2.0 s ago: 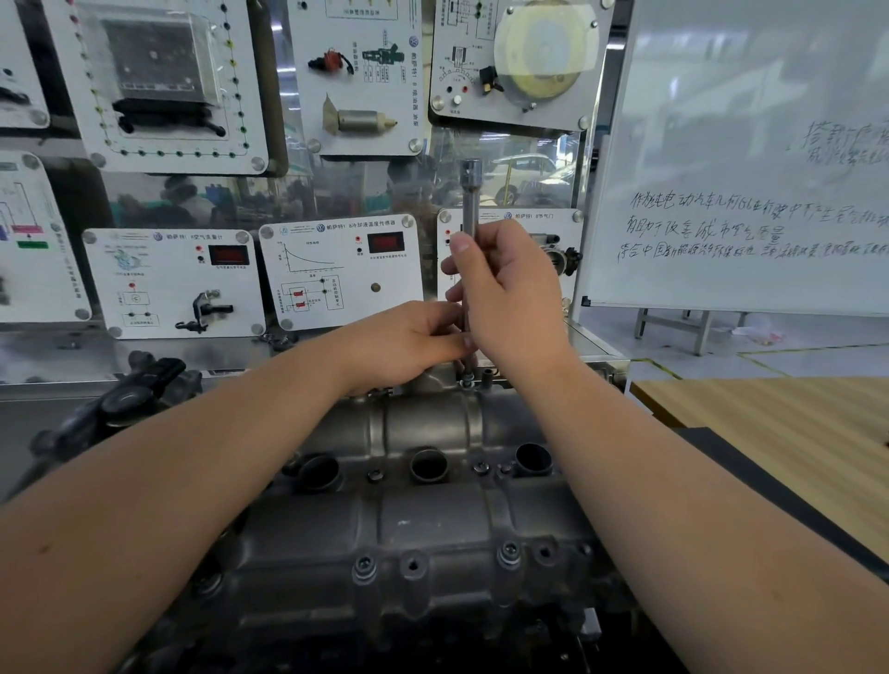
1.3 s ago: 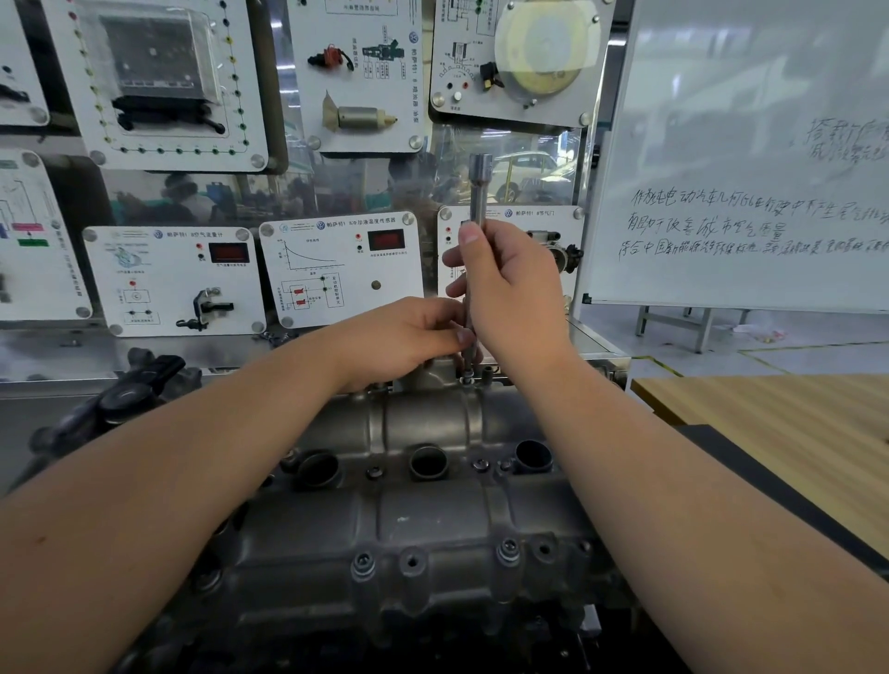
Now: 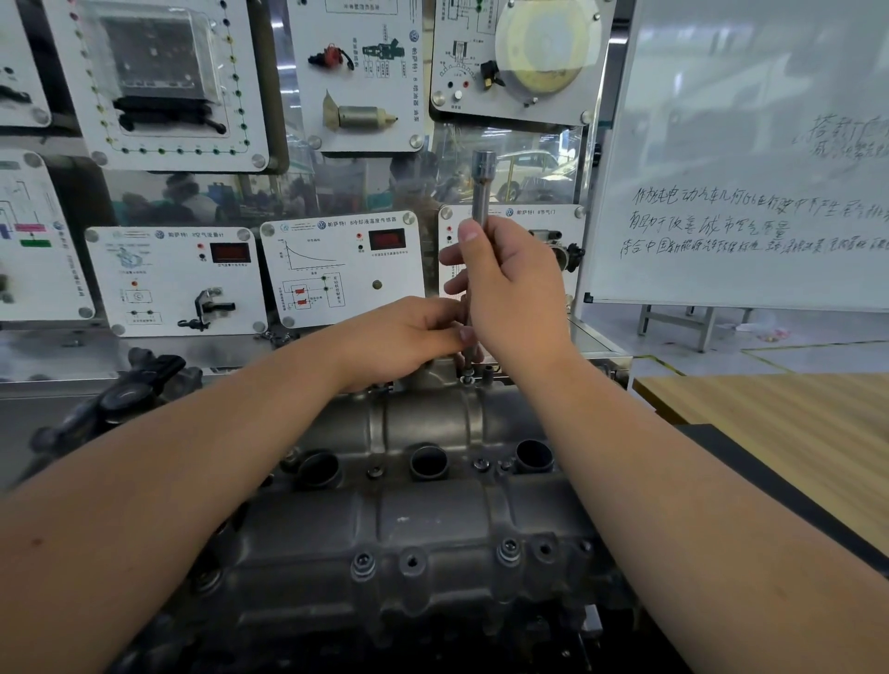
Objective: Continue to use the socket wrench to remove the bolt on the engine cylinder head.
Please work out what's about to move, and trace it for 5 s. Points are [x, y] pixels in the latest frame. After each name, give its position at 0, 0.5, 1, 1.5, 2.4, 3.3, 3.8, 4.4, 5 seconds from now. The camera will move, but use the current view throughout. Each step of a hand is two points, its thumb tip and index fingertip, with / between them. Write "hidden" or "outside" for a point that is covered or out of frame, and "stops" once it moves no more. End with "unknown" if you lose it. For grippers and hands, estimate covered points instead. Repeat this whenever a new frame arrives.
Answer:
right hand: [470, 220]/[453, 251] [469, 223]/[450, 243] [469, 219]/[453, 230] [469, 217]/[456, 237] [461, 230]/[450, 242] [447, 239]/[460, 237] [455, 236]/[461, 239] [471, 233]/[464, 236] [465, 232]/[463, 233]

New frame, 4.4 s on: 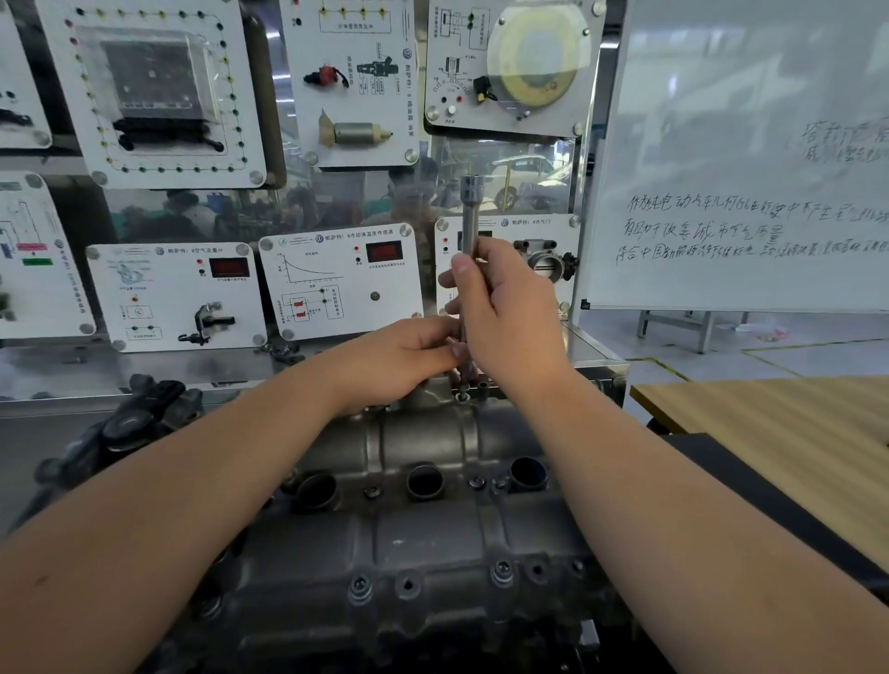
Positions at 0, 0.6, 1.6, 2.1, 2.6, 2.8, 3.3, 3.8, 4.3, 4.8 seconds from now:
left hand: [468, 346]/[480, 340] [468, 347]/[478, 339] [452, 385]/[469, 342] [458, 345]/[470, 343] [469, 347]/[475, 337] [479, 349]/[503, 344] [473, 346]/[489, 343] [471, 347]/[490, 339] [460, 351]/[473, 360] [467, 336]/[483, 354]
right hand: [462, 256]/[456, 258] [456, 256]/[455, 255] [442, 259]/[439, 263] [456, 257]/[447, 279] [457, 253]/[443, 267] [443, 258]/[448, 225] [443, 258]/[447, 237] [442, 258]/[441, 245] [454, 249]/[458, 245] [448, 250]/[447, 249]

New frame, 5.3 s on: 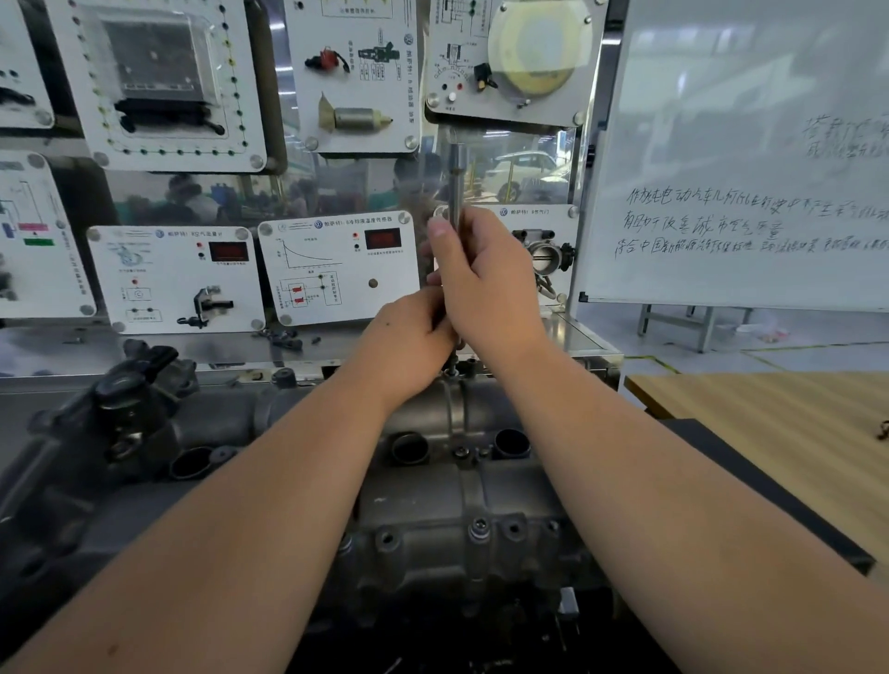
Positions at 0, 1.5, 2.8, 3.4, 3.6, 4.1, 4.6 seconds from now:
right hand: [435, 222]/[436, 238] [445, 214]/[437, 226] [459, 211]/[439, 229] [460, 211]/[439, 243] [437, 217]/[444, 208] [446, 218]/[452, 210] [443, 219]/[445, 214]

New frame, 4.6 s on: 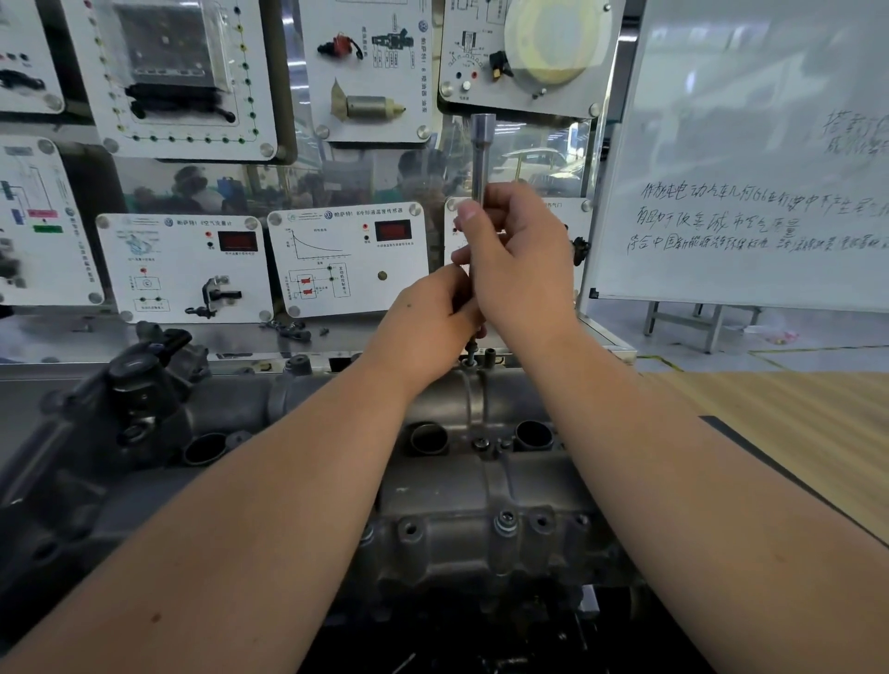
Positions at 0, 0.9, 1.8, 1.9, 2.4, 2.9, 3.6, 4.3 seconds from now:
right hand: [466, 201]/[468, 196] [484, 192]/[483, 180] [475, 202]/[459, 219] [474, 200]/[463, 192] [486, 198]/[467, 203] [481, 195]/[470, 190] [465, 199]/[473, 186] [473, 201]/[464, 230]

